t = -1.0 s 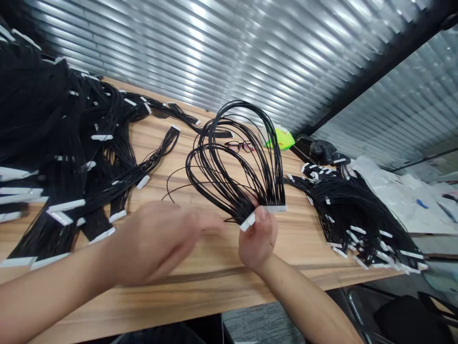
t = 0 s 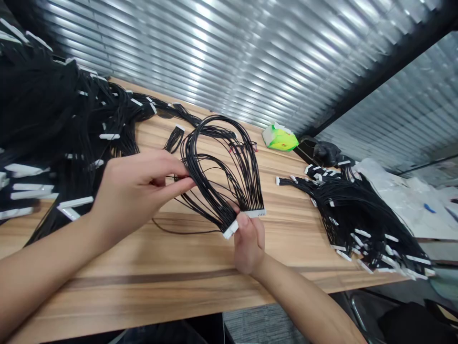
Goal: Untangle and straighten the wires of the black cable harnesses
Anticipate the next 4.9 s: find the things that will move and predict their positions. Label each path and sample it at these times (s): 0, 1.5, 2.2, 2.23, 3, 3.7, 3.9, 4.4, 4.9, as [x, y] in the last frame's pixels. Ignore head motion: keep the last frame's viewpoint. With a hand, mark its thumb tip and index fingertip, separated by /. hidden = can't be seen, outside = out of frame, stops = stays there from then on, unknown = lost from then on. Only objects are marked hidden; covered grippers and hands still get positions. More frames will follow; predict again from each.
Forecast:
black cable harness with white connectors: [222, 174] [232, 170] [219, 174] [218, 174] [236, 163] [197, 183] [188, 193] [233, 170] [226, 170]
left hand: [192, 175]/[185, 177] [206, 213]/[192, 224] [211, 217]/[215, 217] [211, 217]/[214, 218] [192, 182]/[188, 185] [186, 177]/[208, 165] [191, 183]/[212, 178] [188, 179]/[198, 162] [203, 206]/[223, 215]

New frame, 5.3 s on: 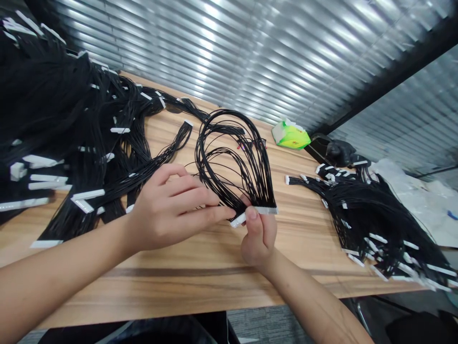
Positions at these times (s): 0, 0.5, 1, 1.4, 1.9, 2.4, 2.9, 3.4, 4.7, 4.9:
black cable harness with white connectors: [235, 167] [219, 170] [237, 166] [225, 172] [248, 163] [236, 167] [217, 172] [233, 168] [235, 168] [230, 169]
left hand: [217, 207]/[230, 210] [220, 213]/[202, 211] [205, 180]/[220, 170] [208, 183]/[211, 172] [212, 201]/[225, 195] [209, 212]/[234, 212] [219, 205]/[209, 210] [219, 239]/[195, 242] [208, 220]/[231, 219] [219, 218]/[226, 217]
right hand: [246, 210]/[228, 209] [236, 201]/[227, 216] [253, 195]/[234, 202] [240, 204]/[225, 206] [264, 197]/[250, 187] [247, 212]/[230, 204] [233, 211]/[218, 217] [259, 188]/[241, 189] unknown

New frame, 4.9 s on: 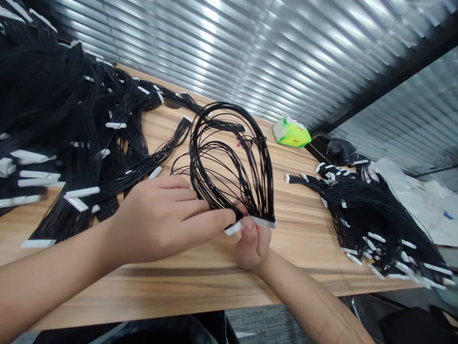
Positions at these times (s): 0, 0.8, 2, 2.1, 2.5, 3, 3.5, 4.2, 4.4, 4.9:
black cable harness with white connectors: [230, 167] [220, 172] [216, 172] [227, 165] [219, 175] [197, 206] [191, 229] [192, 237] [193, 231] [228, 177]
left hand: [218, 218]/[226, 216] [216, 297]/[186, 288] [205, 231]/[206, 230] [200, 191]/[202, 186] [203, 180]/[191, 174] [196, 175]/[209, 180] [205, 194]/[218, 205] [219, 202]/[222, 211] [220, 197]/[221, 204] [214, 223]/[228, 220]
right hand: [238, 220]/[219, 216] [249, 197]/[231, 197] [244, 206]/[226, 201] [245, 206]/[229, 199] [241, 209]/[222, 206] [229, 221]/[212, 231] [227, 241]/[216, 252] [227, 239]/[216, 252] [226, 235]/[215, 246] [250, 216]/[228, 213]

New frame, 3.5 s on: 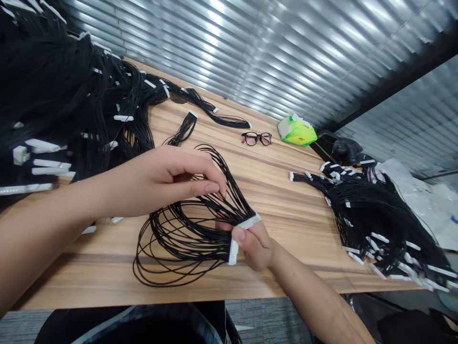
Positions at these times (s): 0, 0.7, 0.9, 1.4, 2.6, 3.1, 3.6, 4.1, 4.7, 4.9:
black cable harness with white connectors: [197, 220] [198, 227] [199, 221] [234, 171] [215, 179] [212, 199] [216, 203] [223, 175] [232, 167] [227, 169]
left hand: [212, 186]/[223, 197] [225, 194]/[227, 203] [226, 189]/[227, 197] [221, 214]/[234, 211] [200, 164]/[198, 158] [211, 178]/[222, 174] [227, 183]/[232, 184] [219, 213]/[226, 219] [228, 201]/[228, 199] [229, 199]/[223, 200]
right hand: [232, 232]/[220, 243] [232, 230]/[220, 243] [231, 226]/[219, 238] [255, 210]/[232, 207] [236, 204]/[221, 210] [240, 209]/[222, 217] [240, 222]/[218, 228] [248, 212]/[220, 213] [244, 207]/[226, 212] [242, 209]/[227, 213]

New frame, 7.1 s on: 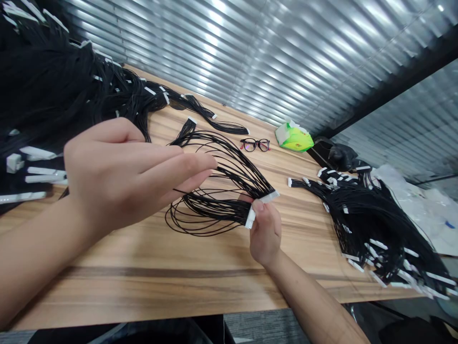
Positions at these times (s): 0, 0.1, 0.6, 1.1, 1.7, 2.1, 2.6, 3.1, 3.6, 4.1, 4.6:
black cable harness with white connectors: [220, 186] [221, 186] [208, 209] [208, 214] [237, 178] [228, 179] [231, 177] [229, 177] [226, 190] [218, 197] [193, 234]
right hand: [254, 202]/[235, 214] [253, 202]/[236, 215] [245, 212]/[223, 226] [241, 219]/[222, 228] [263, 207]/[242, 205] [250, 219]/[229, 217] [251, 217]/[232, 217] [241, 214]/[227, 217] [247, 203]/[227, 209] [247, 204]/[223, 213] [237, 223]/[217, 240]

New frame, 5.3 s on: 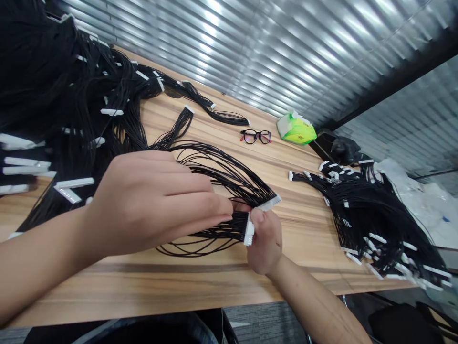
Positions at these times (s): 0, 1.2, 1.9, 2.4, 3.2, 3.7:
black cable harness with white connectors: [222, 189] [214, 176] [220, 179] [215, 175] [202, 196] [199, 212]
left hand: [228, 216]/[226, 207] [221, 210]/[222, 209] [221, 220]/[172, 223] [180, 146]/[182, 164] [204, 176]/[208, 172] [215, 189]/[213, 184]
right hand: [250, 210]/[226, 224] [236, 213]/[222, 215] [246, 193]/[226, 202] [244, 192]/[228, 197] [229, 204]/[216, 218] [231, 203]/[221, 221]

